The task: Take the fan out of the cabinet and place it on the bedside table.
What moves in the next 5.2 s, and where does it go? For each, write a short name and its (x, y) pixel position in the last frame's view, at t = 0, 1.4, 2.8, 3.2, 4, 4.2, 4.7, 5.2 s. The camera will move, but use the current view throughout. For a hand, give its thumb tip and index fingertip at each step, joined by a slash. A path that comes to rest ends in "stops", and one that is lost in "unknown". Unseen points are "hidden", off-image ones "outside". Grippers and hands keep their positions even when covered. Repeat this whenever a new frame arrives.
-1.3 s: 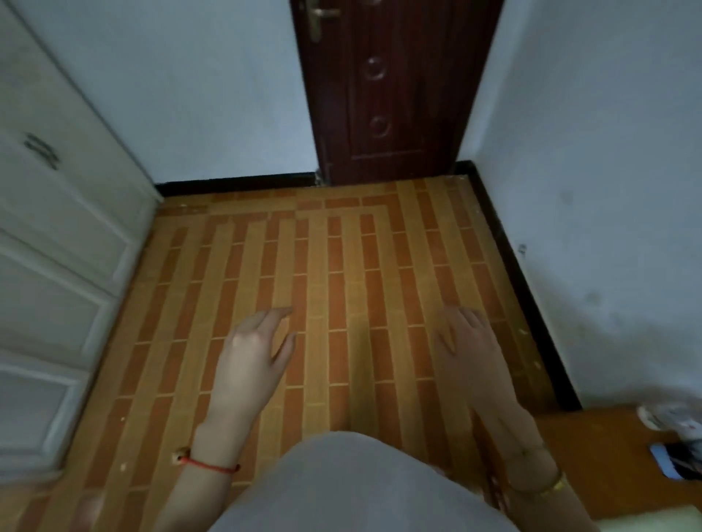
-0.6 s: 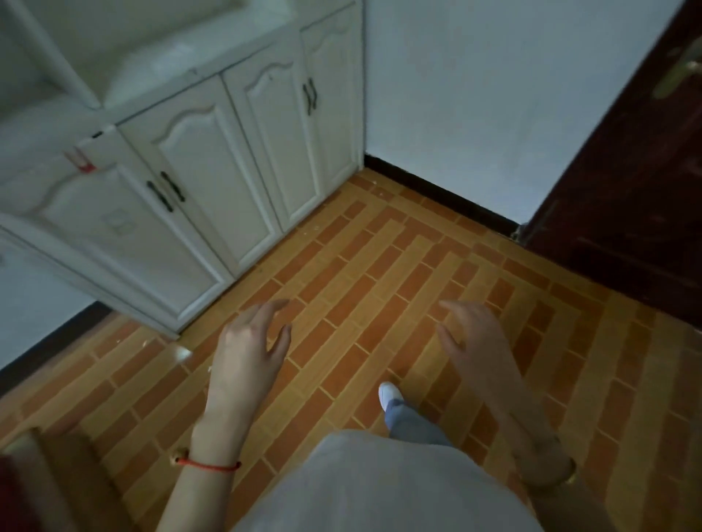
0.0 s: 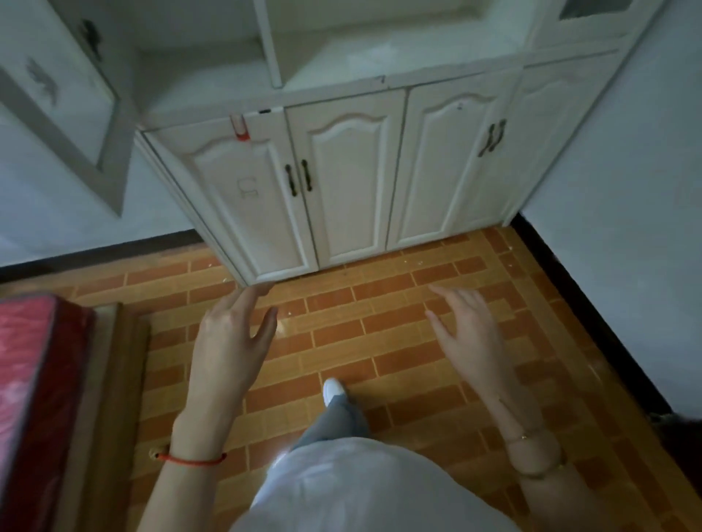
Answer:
white glass cabinet door with butterfly stickers: (53, 93) (53, 93) outside outside outside outside outside outside
left hand: (274, 313)/(269, 289) (87, 51)/(60, 21) outside outside outside outside outside outside
right hand: (429, 313)/(431, 288) (203, 22)/(187, 0) outside outside outside outside outside outside

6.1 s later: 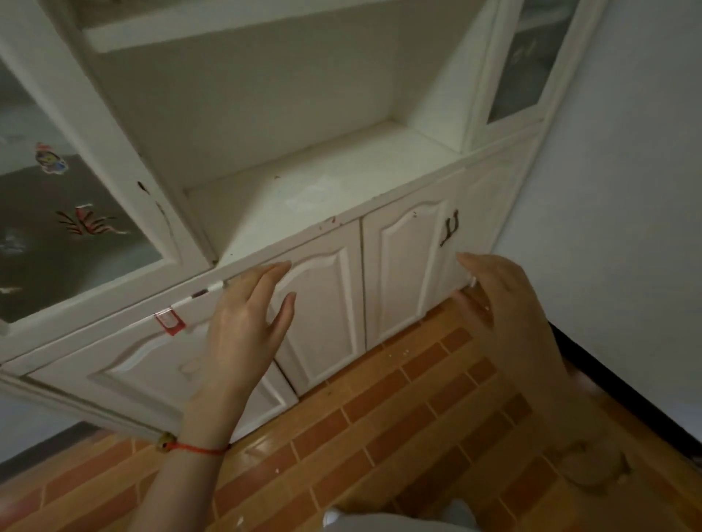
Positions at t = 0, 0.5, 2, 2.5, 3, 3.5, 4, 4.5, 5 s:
white glass cabinet door with small cartoon stickers: (529, 60) (529, 60) (529, 60) (529, 60) (529, 60) outside outside outside outside
left hand: (289, 298)/(285, 268) (526, 349)/(515, 319) (511, 110)/(505, 95) (521, 32)/(515, 11) outside outside outside outside outside
right hand: (455, 293)/(462, 259) (701, 366)/outside (574, 112)/(573, 96) (568, 14)/outside outside outside outside outside outside

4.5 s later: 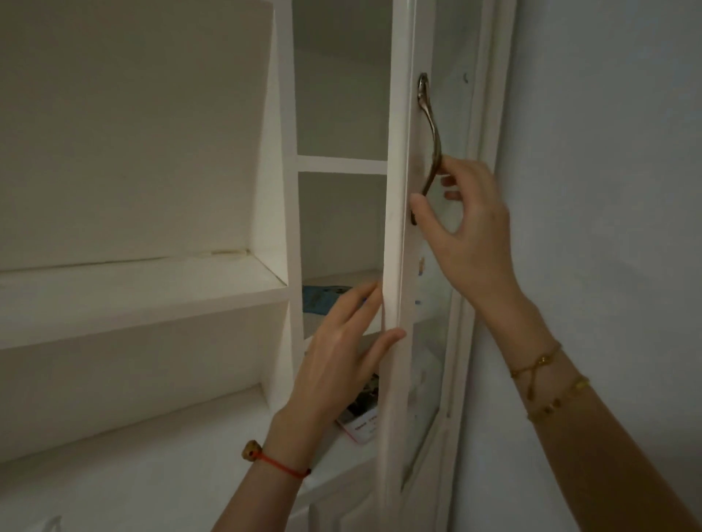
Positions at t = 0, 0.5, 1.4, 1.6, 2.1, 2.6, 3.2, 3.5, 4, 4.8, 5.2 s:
white glass cabinet door with small cartoon stickers: (430, 230) (505, 242) (574, 215) (576, 217) (584, 215) (523, 267) stops
blue cat-shaped hand fan: (326, 299) (326, 299) (326, 299) (326, 299) (326, 299) (326, 299) (326, 299) (344, 296) (363, 311) (381, 379) (295, 520)
left hand: (400, 326)/(387, 278) (512, 357)/(495, 294) (692, 363)/(673, 293) outside/(690, 294) (694, 355)/(680, 299) (469, 355)/(462, 325) (351, 321)/(339, 302) (351, 318)/(339, 315) (353, 342)/(353, 331) (381, 434)/(341, 417) outside
right hand: (417, 194)/(434, 163) (518, 256)/(581, 182) outside outside outside (528, 321)/(525, 295) (404, 299)/(401, 290) (400, 298)/(396, 304) (423, 319)/(421, 314) (466, 411)/(457, 402) (422, 527)/(416, 519)

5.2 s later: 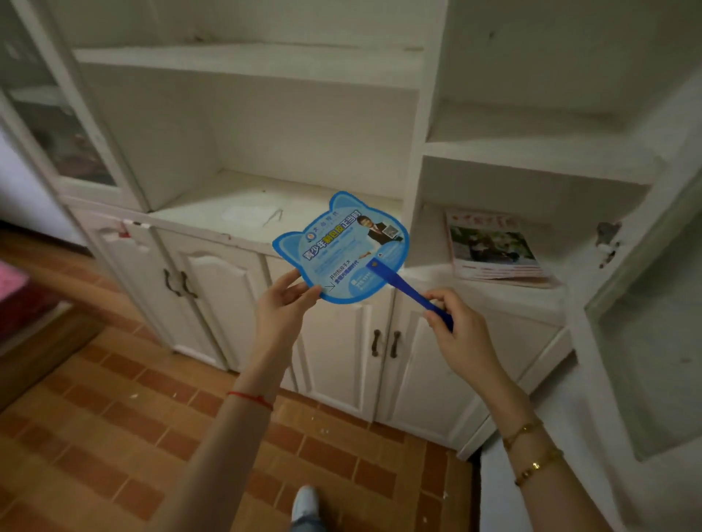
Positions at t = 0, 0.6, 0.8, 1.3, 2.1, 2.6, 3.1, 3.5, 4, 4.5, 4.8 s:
blue cat-shaped hand fan: (349, 250) (63, 314) outside outside outside hidden hidden hidden hidden hidden hidden
left hand: (319, 290)/(308, 268) (29, 371)/(6, 354) outside outside outside unknown
right hand: (425, 313)/(421, 302) (161, 340)/(152, 333) (65, 357)/(53, 350) outside outside outside unknown

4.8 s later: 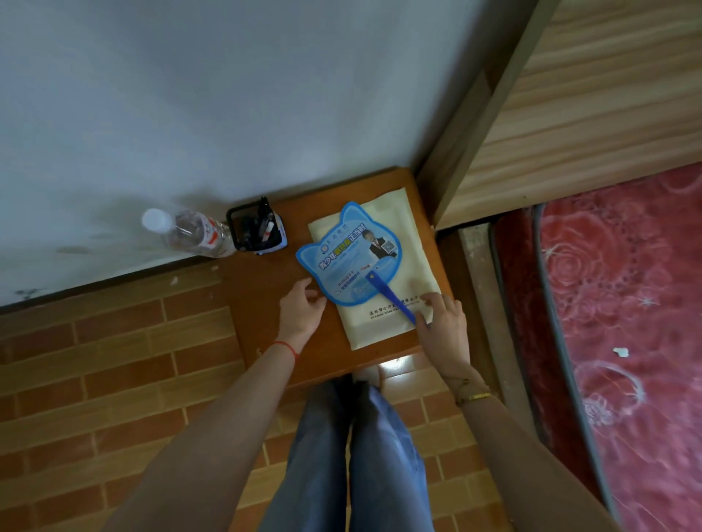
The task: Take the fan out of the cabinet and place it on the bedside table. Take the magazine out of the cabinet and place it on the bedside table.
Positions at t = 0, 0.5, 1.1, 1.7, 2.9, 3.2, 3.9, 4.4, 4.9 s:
left hand: (325, 296)/(311, 278) (289, 344)/(294, 304) outside unknown
right hand: (418, 312)/(421, 298) (539, 385)/(552, 348) outside unknown

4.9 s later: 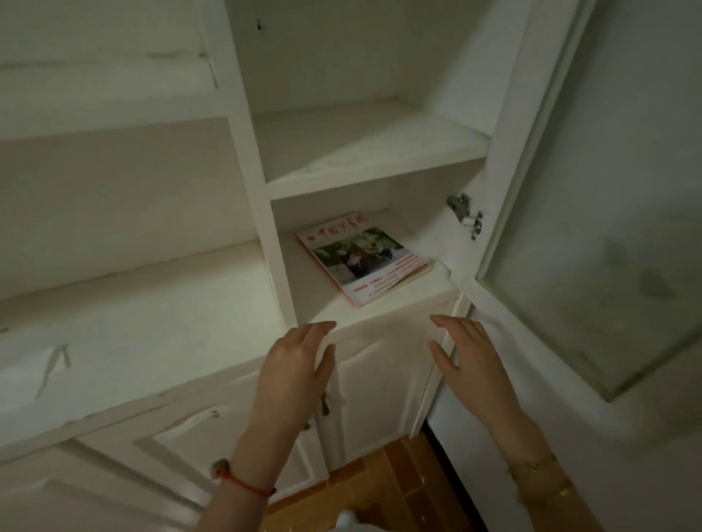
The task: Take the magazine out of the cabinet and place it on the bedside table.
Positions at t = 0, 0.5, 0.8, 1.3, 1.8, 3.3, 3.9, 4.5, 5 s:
magazine with red title and photo cover: (362, 257) (363, 255) (362, 261) (366, 271) (380, 303) (345, 501) outside hidden hidden
left hand: (329, 351)/(334, 326) (336, 276)/(330, 278) (342, 274)/(331, 282) (342, 292)/(333, 293) (357, 341)/(341, 329) outside outside unknown
right hand: (432, 343)/(431, 318) (413, 259)/(416, 249) (407, 257)/(412, 248) (413, 277)/(419, 264) (433, 314)/(433, 311) outside/(432, 514) outside unknown

